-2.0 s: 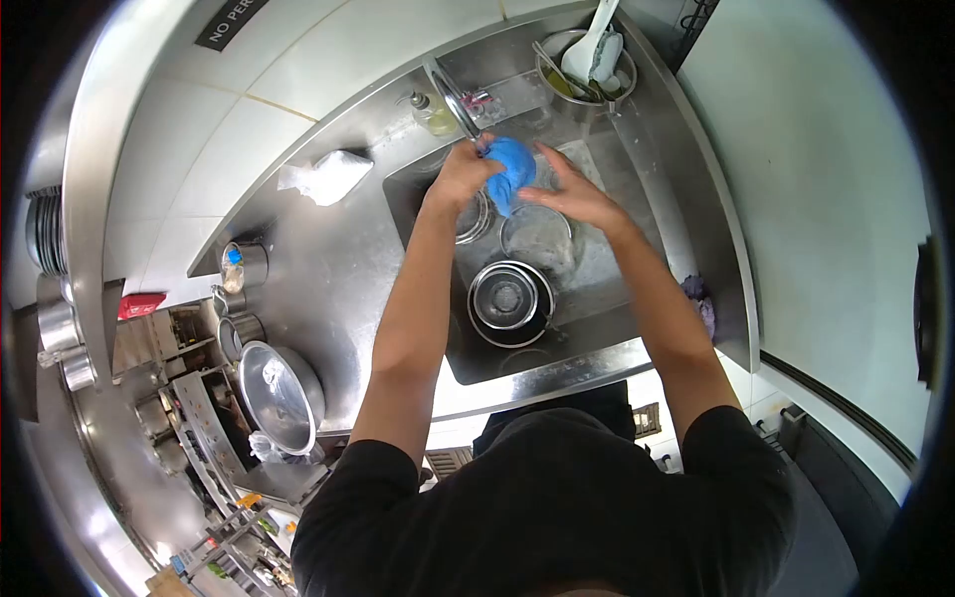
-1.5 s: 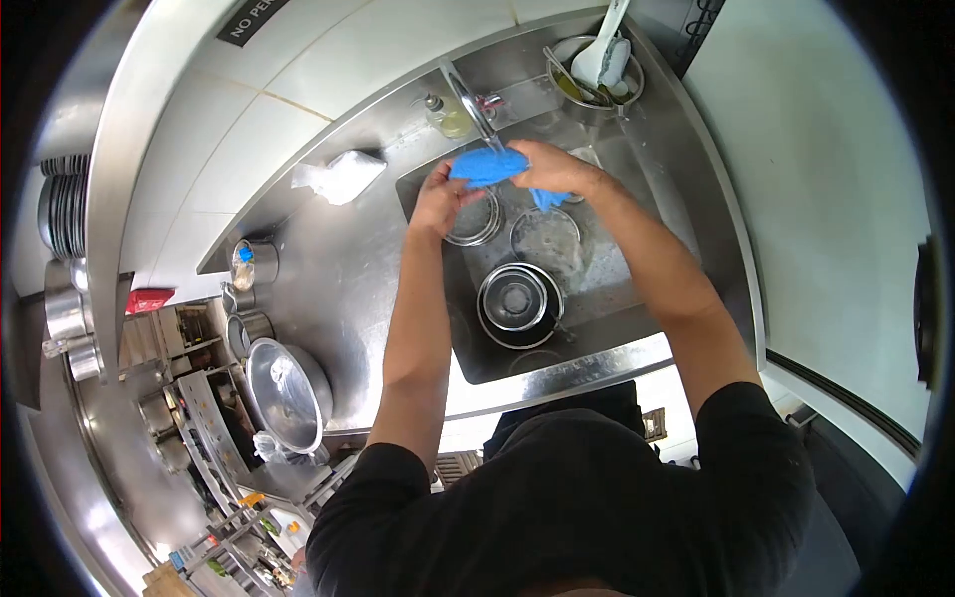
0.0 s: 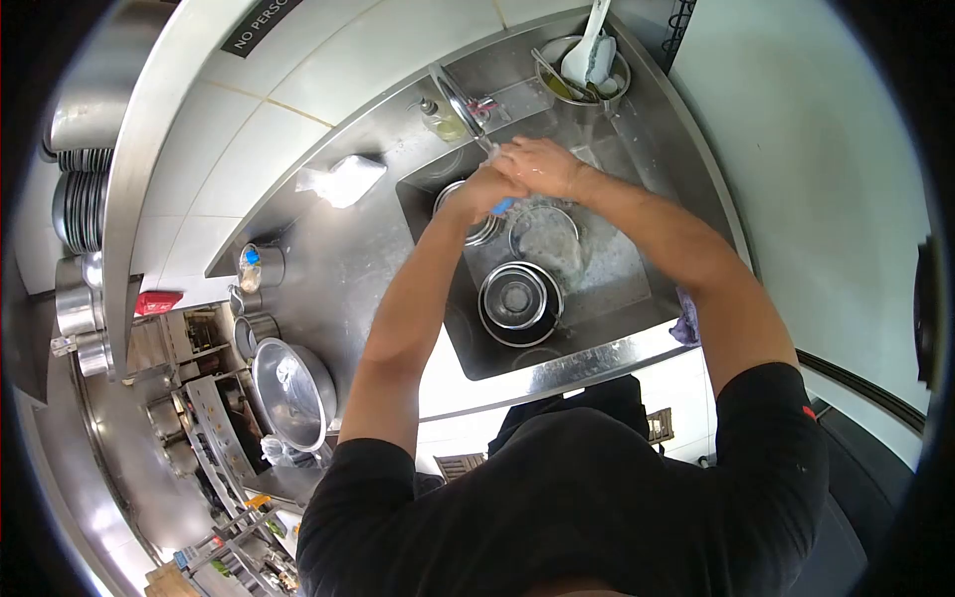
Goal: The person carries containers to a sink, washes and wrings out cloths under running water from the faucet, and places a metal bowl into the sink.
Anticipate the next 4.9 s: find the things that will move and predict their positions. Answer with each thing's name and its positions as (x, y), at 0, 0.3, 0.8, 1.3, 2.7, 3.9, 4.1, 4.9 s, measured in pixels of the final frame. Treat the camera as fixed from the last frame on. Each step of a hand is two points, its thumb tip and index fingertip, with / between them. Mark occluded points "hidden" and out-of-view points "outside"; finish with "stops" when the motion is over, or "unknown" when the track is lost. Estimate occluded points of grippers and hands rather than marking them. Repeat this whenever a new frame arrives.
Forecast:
blue cloth: (504, 203) (528, 236) (563, 291) (689, 293) (704, 305) stops
off-white cloth: (557, 243) (557, 243) (557, 243) (557, 243) (514, 208) (493, 159) (496, 165) (507, 189)
left hand: (530, 193)/(529, 181) (519, 188)/(512, 178) (561, 273)/(562, 262) (615, 291)/(618, 241) (509, 186)/(512, 184) (476, 158)/(494, 152) (484, 163)/(502, 162) (490, 142)/(484, 150)
right hand: (517, 177)/(502, 165) (520, 191)/(519, 178) (549, 294)/(553, 293) (684, 322)/(710, 294) (545, 194)/(531, 200) (485, 155)/(491, 156) (487, 154)/(493, 161) (505, 155)/(507, 162)

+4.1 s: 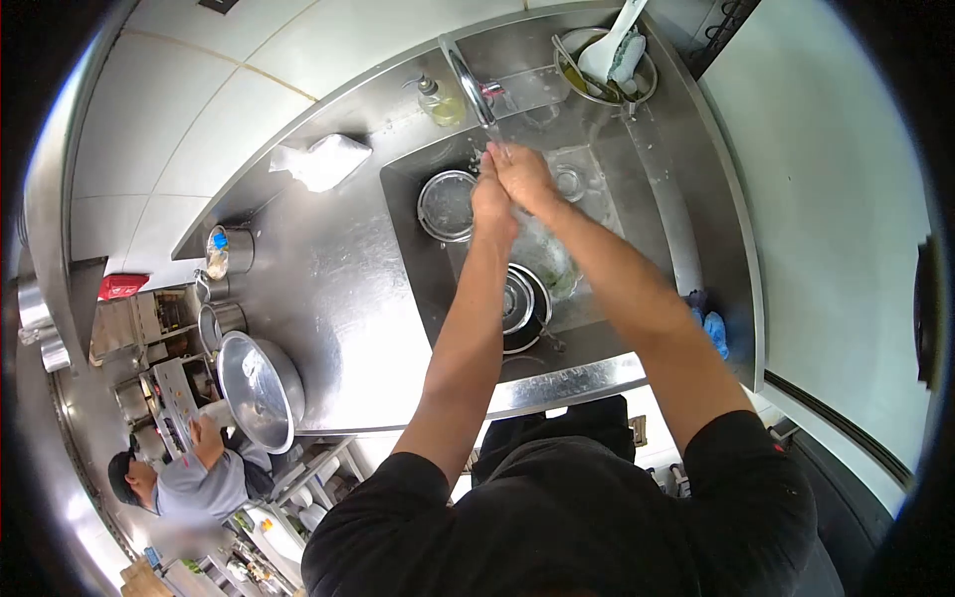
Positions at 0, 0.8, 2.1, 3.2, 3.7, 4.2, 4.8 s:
off-white cloth: (496, 158) (508, 188) (500, 175) (493, 160) (503, 179) (479, 160) (497, 167)
left hand: (486, 155)/(505, 156) (498, 133)/(491, 142) (464, 129)/(476, 124) (479, 151)/(499, 150) (504, 155)/(513, 143) (485, 148)/(501, 145) (470, 147)/(494, 141)
right hand: (491, 146)/(496, 154) (514, 150)/(515, 158) (511, 142)/(496, 156) (485, 153)/(493, 155) (524, 148)/(506, 170) (471, 155)/(484, 146) (496, 140)/(495, 138)

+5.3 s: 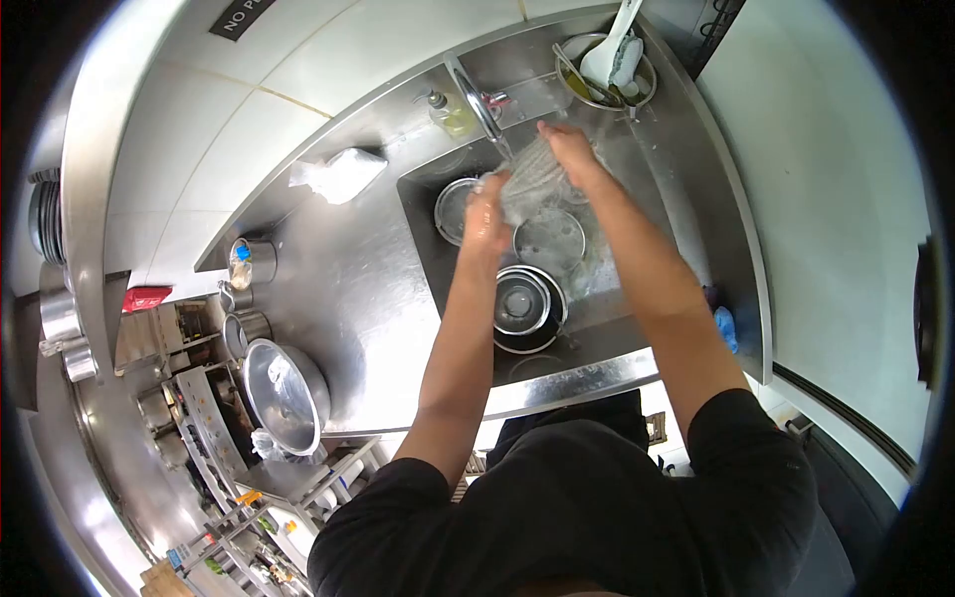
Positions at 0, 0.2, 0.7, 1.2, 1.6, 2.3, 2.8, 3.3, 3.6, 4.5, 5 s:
off-white cloth: (534, 176) (503, 180) (515, 178) (499, 159) (529, 172) (512, 184) (549, 151) (502, 157) (510, 177) (515, 196) hidden
left hand: (498, 175)/(507, 170) (475, 166)/(495, 154) (490, 153)/(511, 145) (503, 168)/(524, 163) (506, 167)/(518, 168) (467, 201)/(463, 200) (528, 170)/(525, 162) (490, 154)/(491, 137) (515, 204)/(501, 157) (517, 197)/(520, 194) (542, 302)/(537, 295)
right hand: (536, 121)/(531, 135) (493, 145)/(491, 146) (510, 119)/(507, 127) (484, 164)/(489, 155) (521, 126)/(522, 149) (527, 130)/(536, 138) (564, 146)/(562, 139) (514, 182)/(510, 160) (528, 185)/(517, 172) (546, 233)/(546, 202) (546, 291)/(547, 284)

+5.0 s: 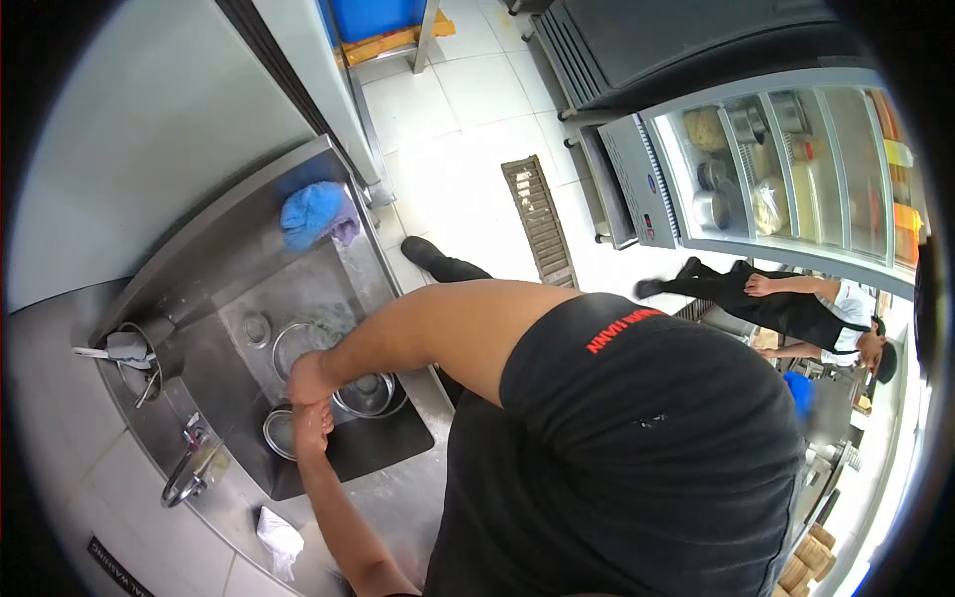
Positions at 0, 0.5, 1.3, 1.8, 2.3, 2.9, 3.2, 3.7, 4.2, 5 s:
off-white cloth: hidden hidden (338, 392) (334, 399) (298, 357) (271, 235) stops
pale green cloth: (328, 319) (328, 319) (328, 319) (328, 319) (328, 319) (328, 319) (328, 319) (338, 324) (265, 410) (241, 429)
left hand: (326, 397)/(322, 403) (351, 398)/(340, 401) (326, 365)/(321, 382) (330, 382)/(325, 389) (331, 374)/(276, 368) (326, 384)/(306, 391) (315, 386)/(303, 391) (325, 360)/(318, 360) (265, 397)/(267, 374) (245, 429)/(241, 425)
right hand: (316, 396)/(311, 393) (347, 408)/(343, 404) (338, 414)/(347, 410) (339, 429)/(346, 421) (315, 354)/(289, 338) (309, 256)/(275, 231) (271, 308)/(245, 283) (340, 322)/(337, 318) (235, 424)/(236, 415) (213, 461)/(213, 446)

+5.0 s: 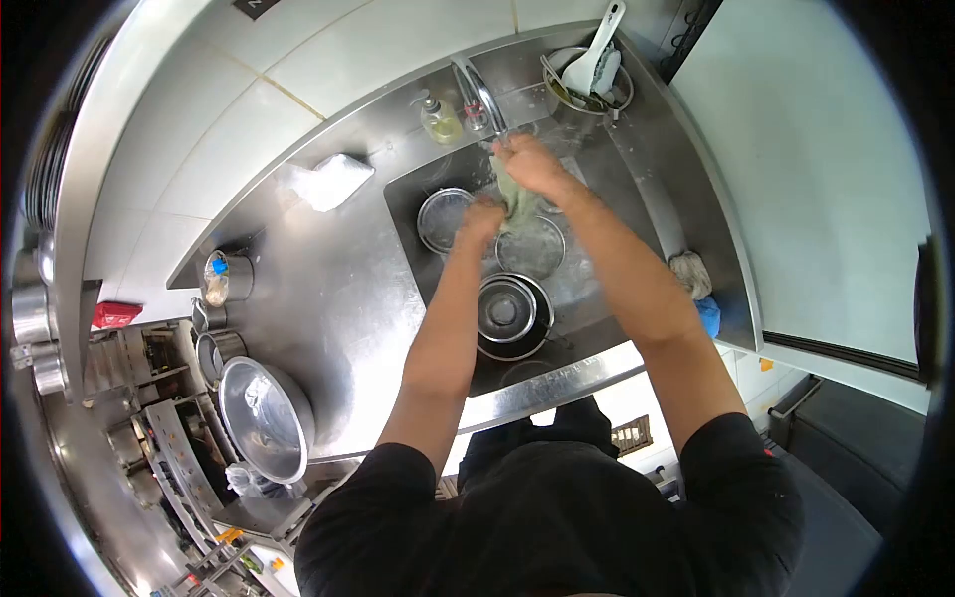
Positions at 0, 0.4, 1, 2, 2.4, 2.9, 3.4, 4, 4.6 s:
pale green cloth: (513, 191) (545, 180) (526, 198) (500, 176) (511, 205) (491, 181) (504, 192) (510, 186) (505, 182)
left hand: (504, 191)/(500, 182) (519, 207)/(513, 204) (507, 132)/(517, 137) (460, 144)/(479, 138) (499, 145)/(515, 156) (468, 157)/(473, 151) (492, 157)/(506, 156) (508, 154)/(517, 154) (511, 149)/(508, 143)
right hand: (494, 150)/(503, 152) (547, 108)/(538, 116) (508, 127)/(509, 126) (514, 137)/(500, 154) (499, 140)/(506, 155) (512, 140)/(511, 142) (504, 138)/(507, 154) (512, 142)/(513, 149) (519, 131)/(528, 144)

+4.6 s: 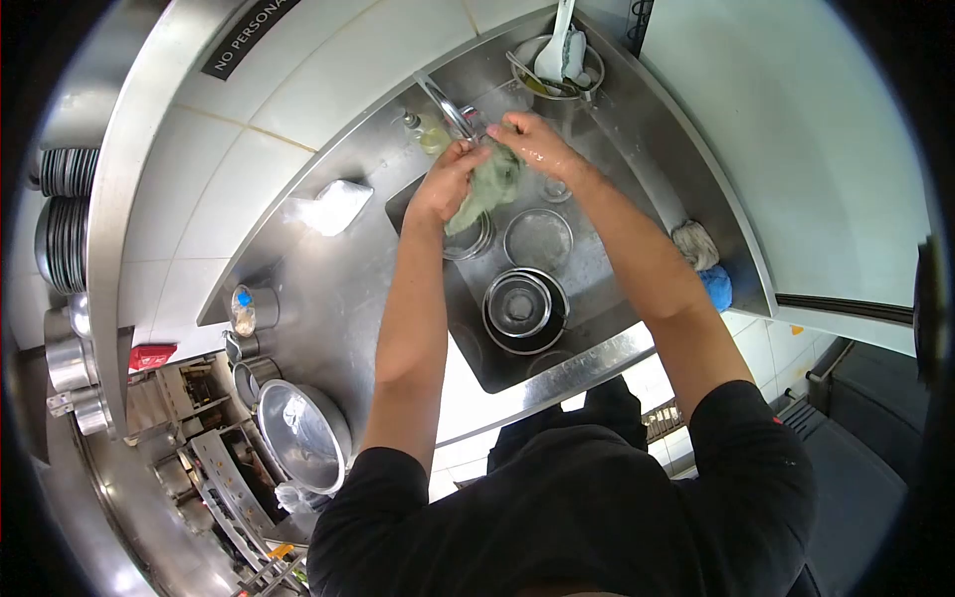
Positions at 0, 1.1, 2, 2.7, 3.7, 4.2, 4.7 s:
pale green cloth: (488, 184) (504, 202) (522, 200) (535, 230) (486, 172) (498, 202) (481, 175)
left hand: (486, 152)/(483, 146) (473, 140)/(493, 144) (500, 150)/(504, 145) (488, 152)/(505, 157) (467, 154)/(477, 146) (480, 149)/(492, 148) (476, 167)/(478, 152)
right hand: (490, 133)/(504, 143) (484, 144)/(492, 159) (487, 129)/(491, 133) (488, 145)/(497, 162) (505, 149)/(505, 175) (482, 147)/(487, 151) (499, 149)/(490, 158)

